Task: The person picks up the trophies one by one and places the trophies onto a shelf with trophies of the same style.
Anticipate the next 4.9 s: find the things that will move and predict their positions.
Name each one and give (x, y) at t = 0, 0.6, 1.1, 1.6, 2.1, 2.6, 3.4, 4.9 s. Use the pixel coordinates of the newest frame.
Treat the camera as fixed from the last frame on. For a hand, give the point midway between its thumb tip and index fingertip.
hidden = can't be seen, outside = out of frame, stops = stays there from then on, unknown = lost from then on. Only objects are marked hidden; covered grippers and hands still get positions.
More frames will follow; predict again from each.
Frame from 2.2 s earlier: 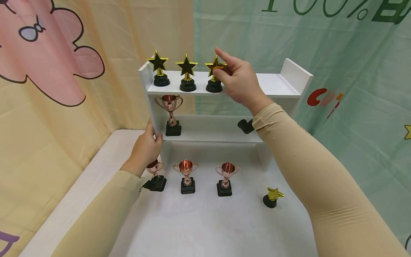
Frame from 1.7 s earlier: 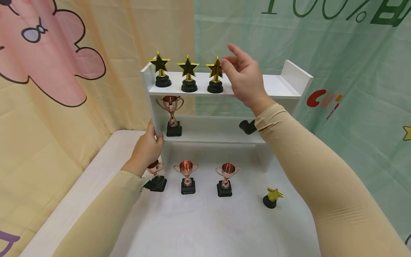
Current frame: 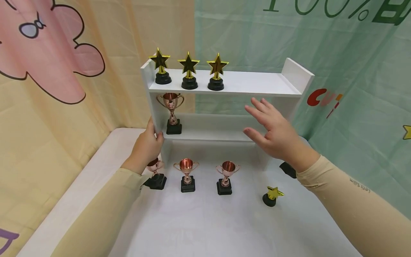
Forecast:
right hand: (244, 119) (243, 127) (243, 132) (244, 141) (245, 149) (248, 156) (255, 171) (272, 195)

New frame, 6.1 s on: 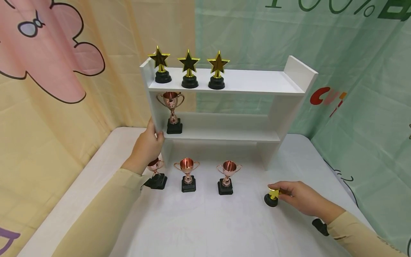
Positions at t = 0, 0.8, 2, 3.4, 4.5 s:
gold star trophy with black base: (272, 196) (273, 196) (274, 187) (275, 160) (274, 145)
right hand: (272, 195) (272, 195) (274, 180) (276, 153) (277, 137)

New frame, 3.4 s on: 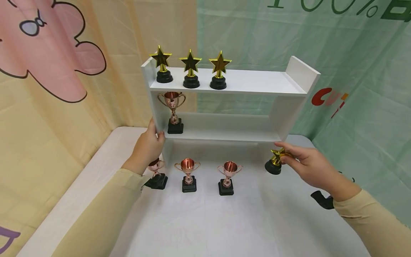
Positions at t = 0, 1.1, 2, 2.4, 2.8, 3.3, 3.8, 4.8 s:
gold star trophy with black base: (276, 161) (276, 146) (277, 109) (272, 95) (267, 83) (261, 77) (256, 75) (249, 74)
right hand: (278, 154) (279, 138) (282, 97) (275, 82) (270, 66) (263, 58) (255, 58) (248, 55)

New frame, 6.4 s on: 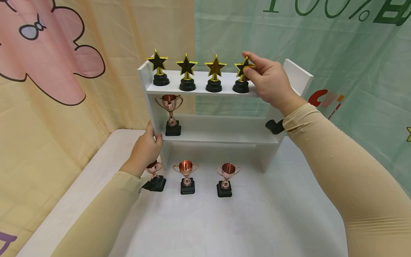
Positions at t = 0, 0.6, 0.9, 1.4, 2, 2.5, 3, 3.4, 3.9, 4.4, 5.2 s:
right hand: (242, 59) (242, 59) (242, 59) (242, 59) (245, 56) (256, 54) (273, 75) (283, 95) (291, 109) (289, 122) (276, 129)

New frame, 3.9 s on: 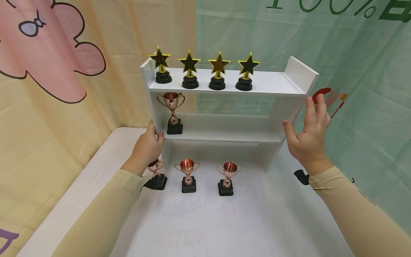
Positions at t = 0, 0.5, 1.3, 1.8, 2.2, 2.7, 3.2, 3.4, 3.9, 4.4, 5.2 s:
left hand: (157, 124) (157, 124) (158, 125) (157, 124) (158, 123) (152, 141) (152, 159) (153, 161) stops
right hand: (296, 108) (292, 120) (279, 128) stops

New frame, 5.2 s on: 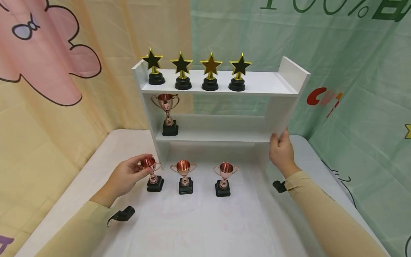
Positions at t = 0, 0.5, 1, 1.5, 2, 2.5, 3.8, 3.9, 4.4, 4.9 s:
copper cup trophy with black base: (152, 174) (152, 174) (152, 174) (149, 170) (147, 163) (153, 154) (177, 132) (179, 131) (185, 125) (189, 122)
left hand: (150, 164) (150, 165) (150, 164) (146, 160) (144, 152) (149, 141) (176, 117) (178, 116) (184, 110) (189, 107)

